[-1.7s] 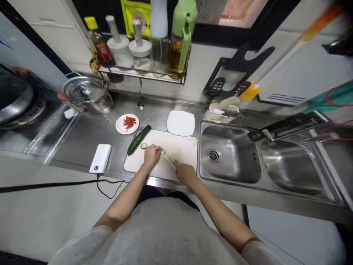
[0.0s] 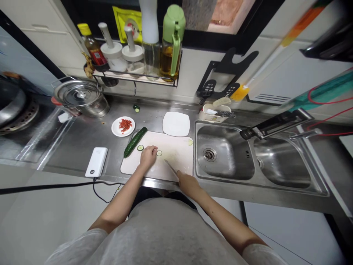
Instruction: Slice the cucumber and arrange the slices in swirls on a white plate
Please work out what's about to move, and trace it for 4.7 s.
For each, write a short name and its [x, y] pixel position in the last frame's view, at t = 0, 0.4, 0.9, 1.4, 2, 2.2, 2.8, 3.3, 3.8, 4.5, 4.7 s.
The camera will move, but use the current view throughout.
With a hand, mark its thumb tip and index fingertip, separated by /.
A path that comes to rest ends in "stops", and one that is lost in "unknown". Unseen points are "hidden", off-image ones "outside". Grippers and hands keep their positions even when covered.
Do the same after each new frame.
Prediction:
kitchen knife with black handle: [174, 172] [189, 171] [189, 167] [188, 165] [186, 161] [189, 162] stops
square white plate: [176, 124] [176, 124] [176, 124] [176, 124] [176, 124] [176, 124] [178, 124] [177, 128] [164, 155] stops
cucumber slice: [159, 153] [159, 153] [160, 153] [160, 153] [159, 153] [160, 154] [158, 155] [151, 153] [148, 150] stops
left hand: [156, 150]/[157, 149] [156, 152]/[157, 150] [158, 153]/[158, 150] [160, 153]/[159, 150] [161, 153]/[159, 150] [160, 153]/[159, 152] [157, 155]/[158, 154] [153, 152]/[151, 151] [149, 149]/[146, 148] stops
right hand: [182, 182]/[178, 176] [189, 173]/[190, 171] [189, 163]/[190, 160] [187, 162]/[192, 157] [187, 161]/[192, 154] [191, 149]/[195, 144] [190, 130]/[189, 130] [187, 129]/[190, 134] [178, 158]/[180, 165] [176, 161]/[176, 166] [176, 160]/[176, 165]

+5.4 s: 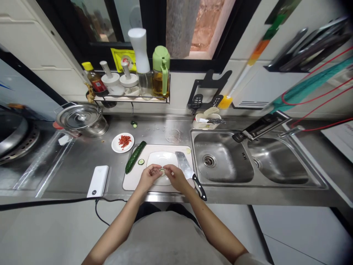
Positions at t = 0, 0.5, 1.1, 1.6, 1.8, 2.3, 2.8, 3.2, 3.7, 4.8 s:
cucumber slice: [163, 171] [162, 168] [161, 167] [160, 169] [161, 167] [161, 162] [161, 157] stops
left hand: [163, 171]/[161, 168] [159, 164]/[163, 173] [162, 167]/[159, 166] [162, 168]/[158, 166] [163, 167]/[159, 165] [163, 162]/[159, 160] [162, 156]/[160, 154] [159, 156]/[160, 153] stops
right hand: [167, 170]/[164, 168] [166, 168]/[163, 168] [163, 169]/[162, 171] [163, 169]/[163, 173] [162, 168]/[164, 171] [162, 163]/[163, 165] [164, 156]/[163, 157] stops

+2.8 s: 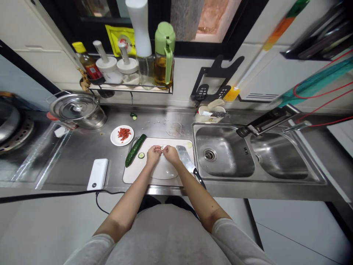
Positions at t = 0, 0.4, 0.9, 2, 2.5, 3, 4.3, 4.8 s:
left hand: [163, 150]/[161, 148] [160, 150]/[161, 147] [161, 149]/[161, 146] [162, 149]/[162, 145] [161, 149]/[162, 145] [155, 149]/[154, 144] [141, 157]/[140, 154] [143, 159]/[143, 158]
right hand: [165, 150]/[164, 151] [165, 149]/[164, 150] [165, 149]/[165, 150] [165, 149]/[166, 150] [165, 150]/[167, 149] [170, 147]/[171, 148] [160, 174]/[160, 176] [158, 177]/[158, 178]

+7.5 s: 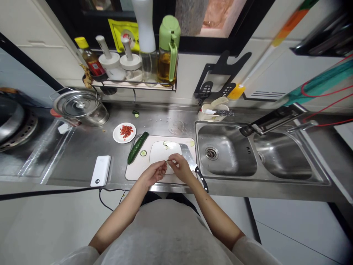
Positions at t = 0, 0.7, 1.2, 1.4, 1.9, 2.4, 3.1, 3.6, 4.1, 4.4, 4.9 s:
cucumber slice: [167, 161] [166, 159] [166, 160] [166, 160] [166, 146] stops
left hand: [165, 160]/[166, 165] [167, 161]/[164, 161] [168, 163]/[167, 157] [168, 163]/[167, 157] [165, 149]/[164, 147] [162, 147]/[164, 145] stops
right hand: [169, 161]/[168, 162] [168, 162]/[168, 165] [169, 163]/[168, 165] [168, 163]/[169, 164] [170, 146]/[169, 147] [169, 143]/[167, 144] [169, 143]/[169, 142] [172, 142]/[172, 142] [170, 144]/[172, 142] [171, 144]/[172, 142] [174, 141]/[174, 142]

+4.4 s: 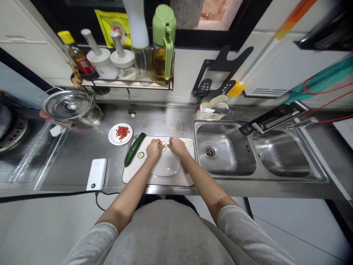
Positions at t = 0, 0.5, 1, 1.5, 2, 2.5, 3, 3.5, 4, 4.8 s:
cucumber slice: [141, 155] [141, 155] [141, 155] [141, 155] [141, 155] [140, 155] [141, 155] [152, 158] [160, 162] [170, 164]
left hand: [163, 145]/[161, 145] [162, 145]/[161, 146] [145, 157]/[145, 156] [140, 160]/[137, 155] [140, 158]/[138, 154] [141, 158]/[138, 154] [139, 157]/[140, 156] [148, 157]/[149, 157] [159, 158]/[158, 155] [169, 163]/[167, 157]
right hand: [169, 144]/[170, 143] [172, 142]/[172, 143] [171, 172]/[170, 173] [169, 189]/[167, 190] [168, 192]/[165, 192] [169, 192]/[167, 192] [165, 188]/[164, 190] [159, 160]/[158, 155] [163, 161]/[164, 162] [173, 166]/[171, 169]

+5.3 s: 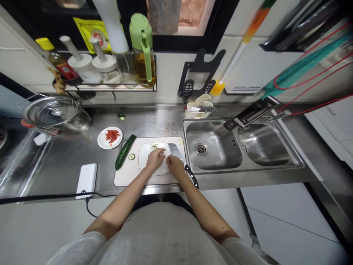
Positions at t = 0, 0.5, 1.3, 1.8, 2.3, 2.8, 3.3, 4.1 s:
left hand: [163, 155]/[165, 151] [163, 154]/[166, 150] [164, 154]/[164, 153] [164, 153]/[165, 152] [164, 153]/[165, 152] [159, 151]/[160, 149] [135, 158]/[136, 156] [131, 159]/[129, 156]
right hand: [168, 159]/[168, 160] [168, 159]/[168, 159] [168, 160]/[167, 158] [168, 159]/[167, 157] [168, 159]/[167, 157] [168, 160]/[167, 156] [168, 161]/[167, 158] [166, 173]/[163, 170]

